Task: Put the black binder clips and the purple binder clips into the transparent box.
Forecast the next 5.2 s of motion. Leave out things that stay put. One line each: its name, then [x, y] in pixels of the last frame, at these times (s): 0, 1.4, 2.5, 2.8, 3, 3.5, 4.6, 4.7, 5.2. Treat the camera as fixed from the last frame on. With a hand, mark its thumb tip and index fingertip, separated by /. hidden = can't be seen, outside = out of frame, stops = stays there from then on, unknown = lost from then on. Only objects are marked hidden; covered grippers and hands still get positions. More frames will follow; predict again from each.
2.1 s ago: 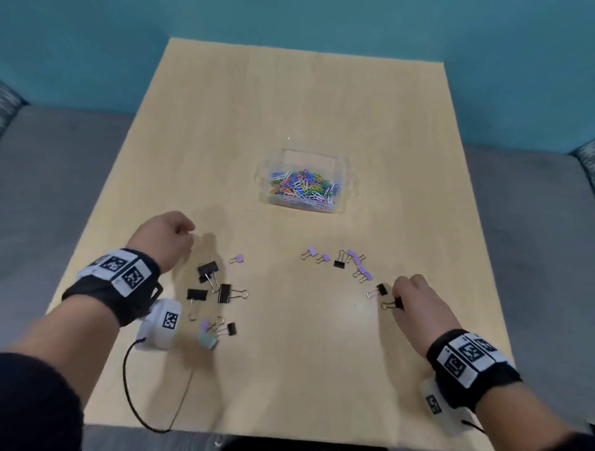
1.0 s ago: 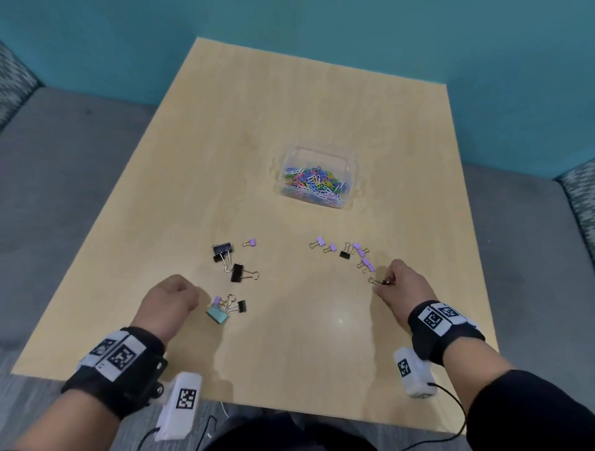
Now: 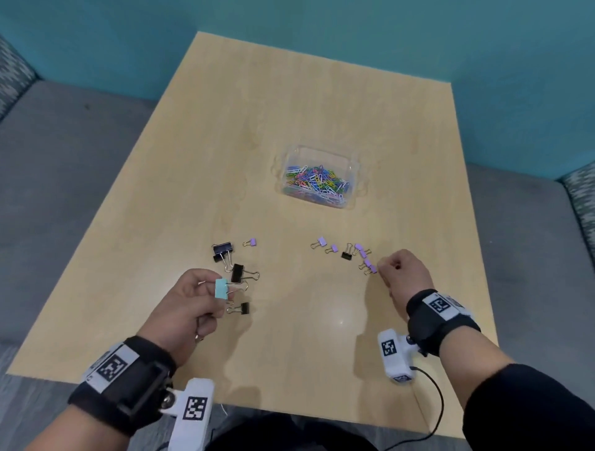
teal binder clip: [221, 289] hidden [301, 146] stops
large black binder clip: [222, 248] [222, 248] [222, 248] [222, 248] [224, 247] hidden hidden [211, 242] [300, 141]
large black binder clip: [220, 257] [226, 246] [310, 158] stops
small black binder clip: hidden [364, 158] [333, 161] stops
purple binder clip: [363, 254] [363, 254] [363, 254] [364, 254] [364, 254] [365, 254] [403, 247] [406, 247] [367, 154]
purple binder clip: [374, 270] [358, 148] [324, 154] stops
left hand: [222, 307]/[218, 282] [223, 233]/[222, 234] [292, 148]/[291, 149] [226, 224]/[219, 219] [230, 254]/[217, 241] [224, 236]/[223, 237] [214, 244]/[218, 246] [221, 229]/[227, 230] [310, 125]/[306, 130]
right hand: [383, 263]/[386, 269] [362, 148]/[353, 144] [369, 258]/[366, 247] [373, 257]/[376, 258] [382, 263]/[374, 254] [393, 263]/[383, 259] [391, 246]/[383, 248] [403, 239]/[393, 231] [358, 144]/[356, 146]

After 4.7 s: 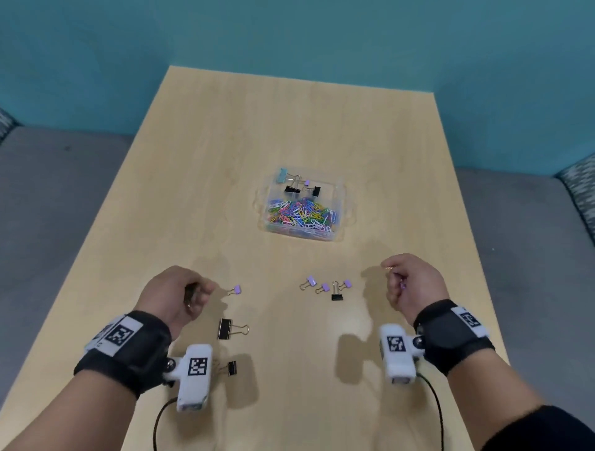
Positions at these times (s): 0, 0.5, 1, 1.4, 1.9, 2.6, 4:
large black binder clip: [192, 295] [279, 173] [305, 184] stops
small black binder clip: [337, 297] [337, 297] [337, 297] [337, 297] [337, 297] hidden [350, 283]
purple binder clip: [324, 287] [324, 287] [324, 287] [324, 287] [324, 287] [324, 287] [353, 290]
purple binder clip: [402, 282] [350, 182] hidden hidden hidden hidden hidden
left hand: [199, 283]/[206, 283] [286, 159]/[283, 164] [255, 209]/[252, 210] [239, 291]/[232, 288] [221, 288]/[222, 287] [237, 333]/[222, 322] [241, 352]/[229, 357]
right hand: [397, 273]/[386, 266] [340, 175]/[338, 176] [356, 220]/[344, 219] [357, 286]/[344, 282] [362, 288]/[359, 287] [331, 292]/[342, 288] [338, 277]/[341, 275]

